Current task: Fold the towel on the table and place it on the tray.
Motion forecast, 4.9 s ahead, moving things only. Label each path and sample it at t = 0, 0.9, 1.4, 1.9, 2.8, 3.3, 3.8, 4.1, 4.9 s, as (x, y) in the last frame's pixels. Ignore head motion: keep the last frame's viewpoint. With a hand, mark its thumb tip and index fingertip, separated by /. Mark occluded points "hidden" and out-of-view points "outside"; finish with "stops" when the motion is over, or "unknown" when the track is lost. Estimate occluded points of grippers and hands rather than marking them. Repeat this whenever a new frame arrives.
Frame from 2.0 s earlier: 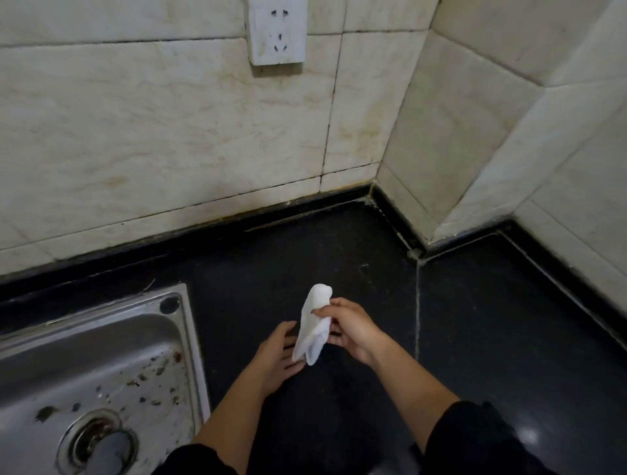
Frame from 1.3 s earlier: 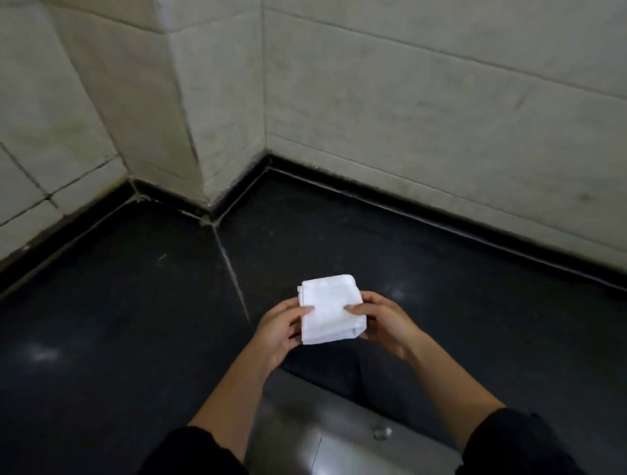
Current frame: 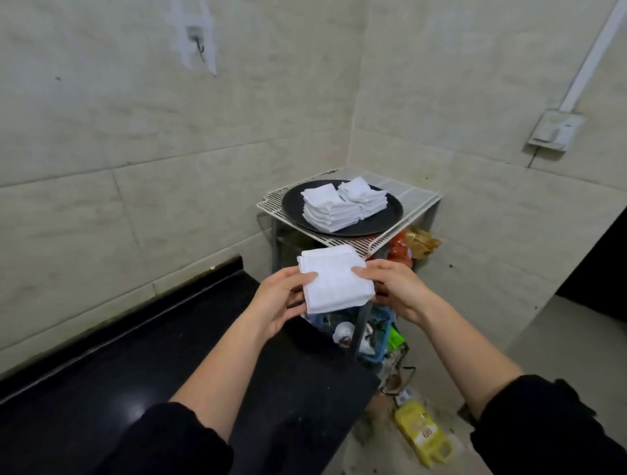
small white towel: (335, 279) (375, 169) (366, 180) (365, 180) hidden hidden hidden hidden hidden
left hand: (316, 276)/(313, 267) (365, 170)/(358, 168) (360, 186)/(345, 178) (348, 175)/(342, 168) (63, 467)/(32, 461) unknown
right hand: (352, 272)/(359, 271) (384, 167)/(384, 167) (374, 181)/(376, 185) (369, 166)/(367, 162) (137, 393)/(125, 370) unknown

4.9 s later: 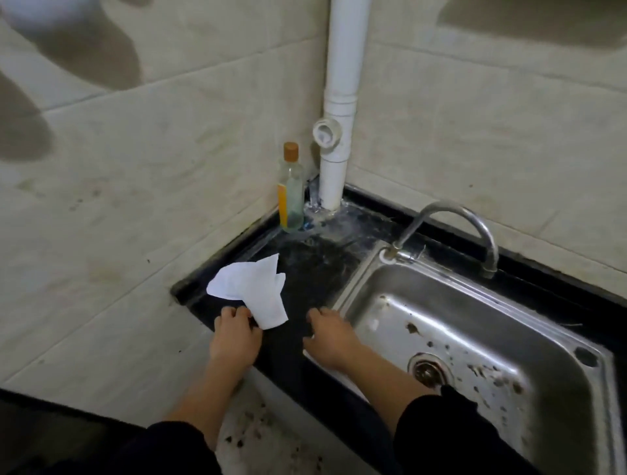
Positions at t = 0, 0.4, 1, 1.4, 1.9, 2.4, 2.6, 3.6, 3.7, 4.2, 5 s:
small white towel: (253, 288) (253, 288) (269, 274) (357, 324) outside hidden hidden hidden hidden hidden hidden
left hand: (255, 324)/(248, 312) (245, 279)/(238, 265) (260, 261)/(255, 266) (339, 303)/(331, 305) outside unknown
right hand: (305, 335)/(310, 314) (264, 311)/(275, 302) (288, 285)/(294, 279) (386, 288)/(397, 288) outside unknown

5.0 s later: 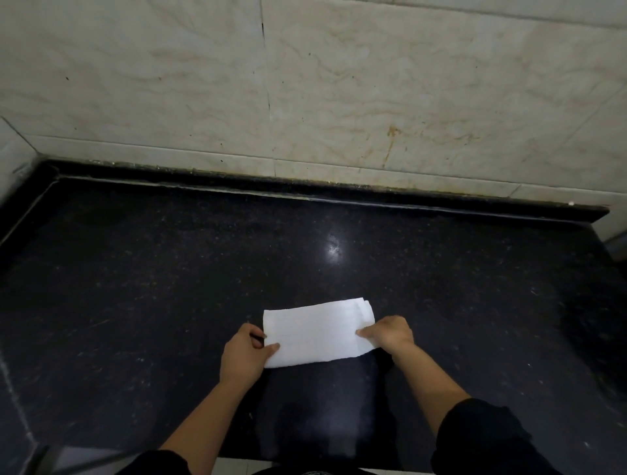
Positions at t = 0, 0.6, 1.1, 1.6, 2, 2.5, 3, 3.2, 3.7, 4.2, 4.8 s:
small white towel: (317, 333) (285, 333) (283, 337) (288, 339) (288, 326) (457, 302) outside outside outside outside outside
left hand: (277, 345)/(263, 337) (267, 340)/(263, 336) (257, 329)/(259, 336) (267, 361)/(260, 338) (273, 336)/(277, 329) (420, 304)/(427, 295) outside outside outside outside outside
right hand: (357, 333)/(370, 333) (290, 327)/(293, 325) (289, 329)/(285, 333) (305, 334)/(310, 333) (297, 314)/(293, 304) (475, 295)/(462, 278) outside outside outside outside outside

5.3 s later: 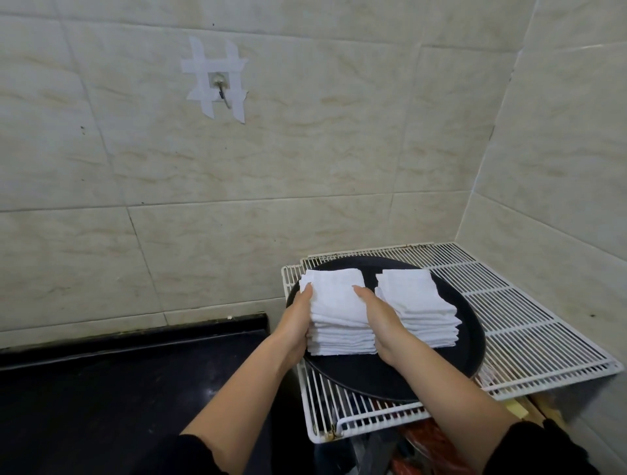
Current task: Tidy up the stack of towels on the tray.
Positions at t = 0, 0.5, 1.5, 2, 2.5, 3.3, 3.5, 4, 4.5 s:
small white towel: (409, 291) (409, 291) (409, 291) (409, 291) (412, 290) (413, 291) (415, 291) (420, 298) (417, 298)
small white towel: (335, 295) (335, 298) (340, 304) stops
left hand: (311, 284)/(322, 293) (333, 305)/(324, 289) (319, 291)/(325, 294) (330, 254)/(321, 238) (406, 288)/(373, 289) (398, 294)/(374, 289) (406, 302)/(380, 287) (403, 298)/(378, 288) (404, 310)/(389, 286)
right hand: (356, 288)/(362, 288) (344, 261)/(348, 250) (337, 250)/(337, 269) (408, 246)/(400, 253) (446, 288)/(432, 291) (445, 299)/(452, 310) (442, 299)/(444, 307) (450, 290)/(438, 293) (432, 270)/(420, 259)

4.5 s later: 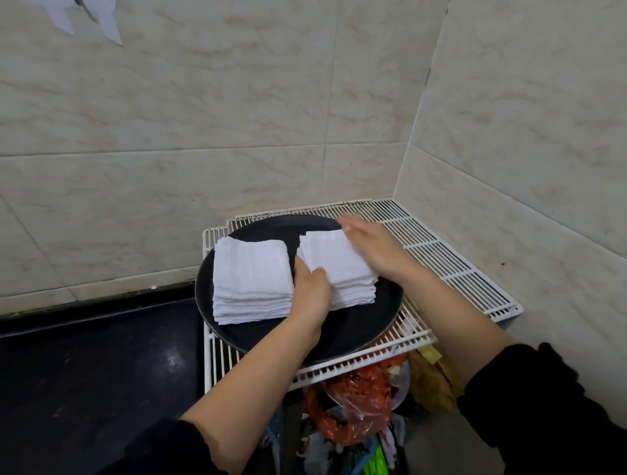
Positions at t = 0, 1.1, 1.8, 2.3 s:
small white towel: (336, 256) (344, 264) (335, 261) (317, 272)
stack of folded white towels: (340, 272) (347, 277) (338, 275) (321, 288)
left hand: (319, 269)/(308, 244) (345, 278)/(318, 236) (334, 296)/(312, 238) (264, 314)/(241, 240)
right hand: (351, 225)/(342, 215) (346, 234)/(338, 229) (320, 237)/(333, 243) (252, 241)/(271, 245)

